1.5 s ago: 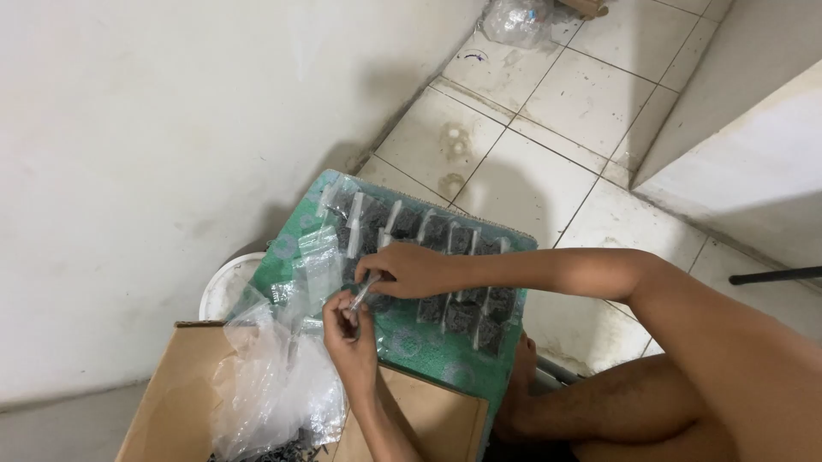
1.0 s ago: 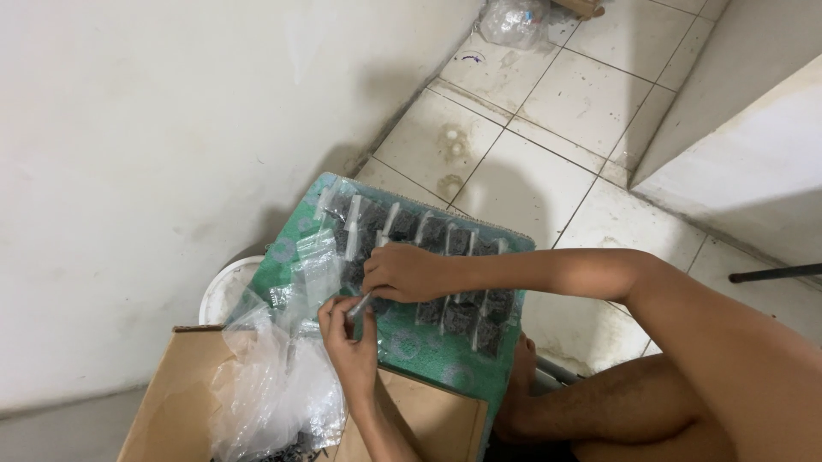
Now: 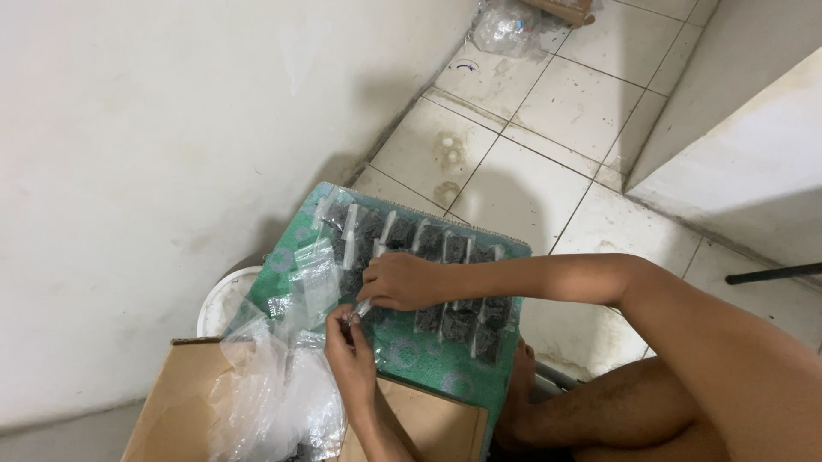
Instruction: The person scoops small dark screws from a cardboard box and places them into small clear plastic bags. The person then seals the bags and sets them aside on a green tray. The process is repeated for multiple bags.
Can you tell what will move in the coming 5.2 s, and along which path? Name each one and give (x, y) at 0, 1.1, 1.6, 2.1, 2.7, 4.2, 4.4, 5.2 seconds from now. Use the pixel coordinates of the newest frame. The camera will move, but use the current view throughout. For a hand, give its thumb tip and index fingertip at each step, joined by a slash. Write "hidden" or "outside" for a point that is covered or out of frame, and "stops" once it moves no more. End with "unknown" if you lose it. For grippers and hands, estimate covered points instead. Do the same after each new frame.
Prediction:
small clear bag full of dark screws: (369, 313) (371, 315) (384, 299) (384, 300) (385, 297) hidden hidden hidden
left hand: (352, 318)/(355, 309) (357, 322)/(366, 315) (372, 306)/(367, 295) (393, 308)/(372, 293) (391, 305)/(371, 290) (389, 305)/(373, 274) (392, 300)/(374, 271) (435, 272)/(408, 248)
right hand: (371, 305)/(360, 300) (376, 299)/(367, 303) (377, 283)/(374, 285) (383, 284)/(378, 283) (385, 281)/(377, 282) (402, 280)/(374, 267) (400, 281)/(377, 268) (415, 263)/(399, 250)

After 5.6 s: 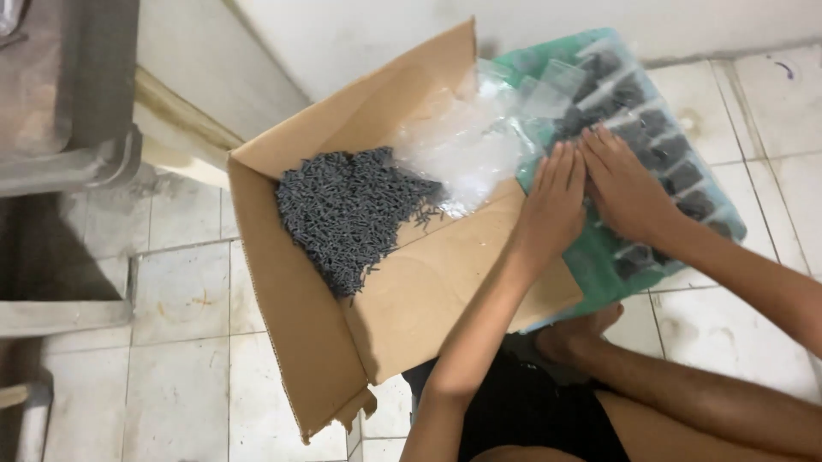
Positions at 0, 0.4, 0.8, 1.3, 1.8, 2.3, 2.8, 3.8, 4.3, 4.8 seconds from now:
small clear plastic zip bag: hidden hidden (441, 121) (444, 138) (469, 222) (471, 276) (463, 283) (452, 278) (445, 276) (442, 275)
left hand: (580, 206)/(579, 153) (444, 151)/(446, 133) (440, 155)/(445, 130) (445, 150)/(433, 125) (457, 247)/(476, 230) (488, 293)/(477, 239) (484, 292)/(469, 253) (473, 280)/(460, 254) (469, 283)/(453, 253) (463, 285)/(449, 260)
right hand: (581, 184)/(579, 145) (518, 179)/(504, 144) (450, 138)/(442, 118) (460, 143)/(465, 96) (484, 245)/(489, 234) (493, 273)/(493, 270) (475, 294)/(473, 282) (469, 275)/(467, 284) (461, 283)/(459, 285) (461, 293)/(449, 289)

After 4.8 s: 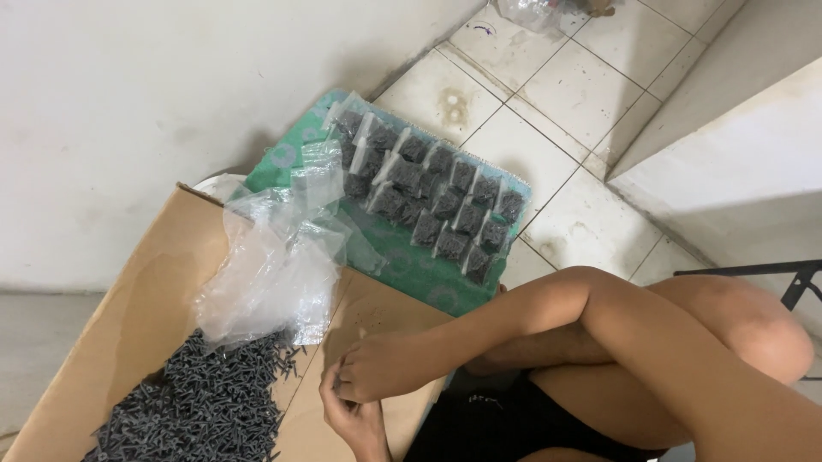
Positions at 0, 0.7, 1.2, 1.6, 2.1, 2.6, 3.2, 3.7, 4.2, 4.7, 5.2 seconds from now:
small clear plastic zip bag: (339, 384) (349, 381) (350, 378) (353, 369) (357, 374) (353, 384) (313, 427) (314, 415) (310, 418) (318, 425) (322, 405)
left hand: (365, 372)/(337, 363) (371, 371)/(346, 354) (371, 369)/(351, 348) (369, 363)/(353, 343) (374, 364)/(358, 346) (370, 369)/(360, 358) (323, 416)/(302, 408) (325, 412)/(301, 403) (329, 403)/(303, 396) stops
right hand: (365, 385)/(353, 392) (374, 385)/(377, 390) (377, 384)/(381, 390) (370, 378)/(373, 386) (368, 379)/(382, 386) (367, 387)/(359, 397) (314, 359)/(307, 365) (289, 362)/(293, 364) (313, 406)/(304, 413) (312, 429)/(311, 427) (287, 376)/(285, 376)

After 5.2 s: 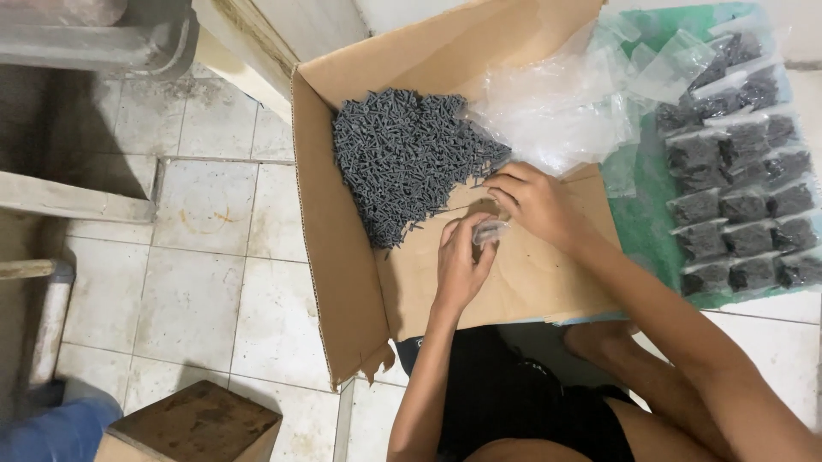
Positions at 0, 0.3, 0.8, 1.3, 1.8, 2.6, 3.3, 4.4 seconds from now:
small clear plastic zip bag: (487, 234) (486, 233) (482, 225) (486, 223) (488, 228) (495, 221) (503, 216) (503, 217)
left hand: (493, 242)/(489, 215) (491, 243)/(487, 217) (483, 237)/(477, 213) (483, 230)/(486, 206) (490, 237)/(490, 212) (495, 234)/(487, 215) (445, 197)/(438, 194) (488, 221)/(488, 219)
right hand: (489, 190)/(486, 188) (485, 189)/(485, 190) (488, 182)/(484, 178) (513, 190)/(511, 186) (507, 218)/(508, 218) (505, 225)/(492, 202) stops

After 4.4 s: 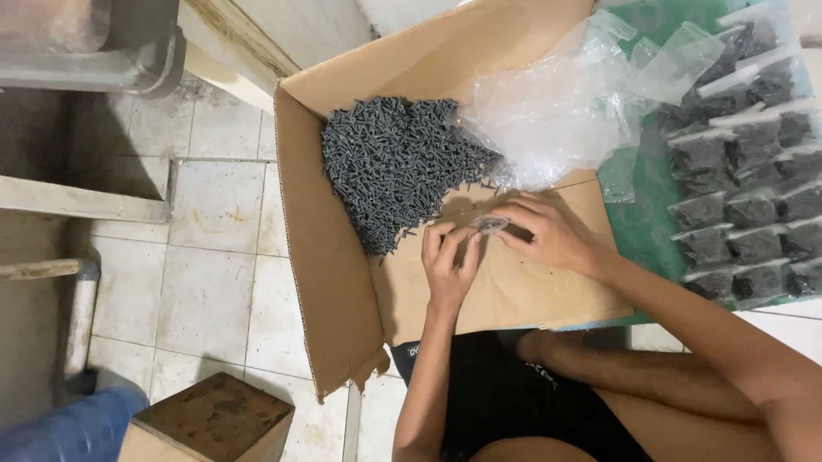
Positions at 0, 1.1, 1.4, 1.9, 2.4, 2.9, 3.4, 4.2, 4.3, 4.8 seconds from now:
left hand: (474, 231)/(474, 230) (432, 232)/(439, 223) (425, 223)/(420, 219) (423, 219)/(422, 220) (427, 224)/(420, 223) (435, 225)/(438, 223) (482, 235)/(482, 232) (428, 223)/(429, 219) (432, 219)/(429, 216) (429, 209)/(427, 211)

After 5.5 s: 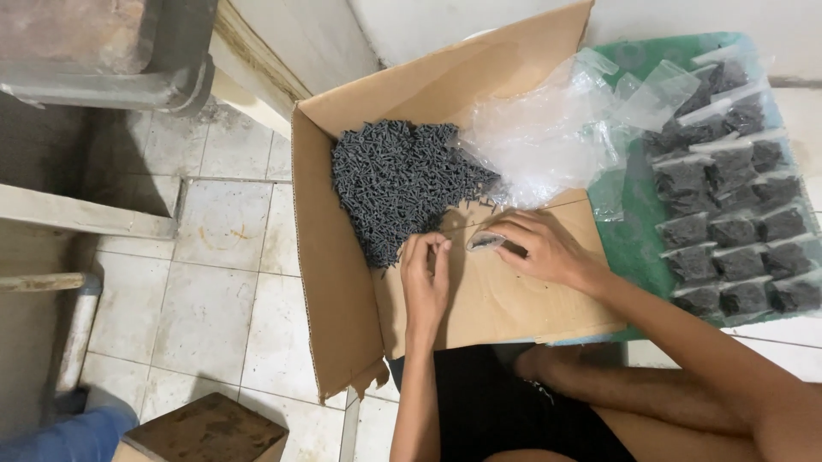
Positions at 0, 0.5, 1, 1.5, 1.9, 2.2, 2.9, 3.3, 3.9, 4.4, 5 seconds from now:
left hand: (445, 243)/(446, 246) (479, 245)/(476, 244) (445, 234)/(446, 230) (414, 224)/(408, 227) (413, 226)/(411, 227) (428, 234)/(427, 231) (480, 238)/(481, 230) (489, 241)/(494, 235) (442, 223)/(439, 220) (401, 223)/(389, 216) (398, 224)/(395, 224)

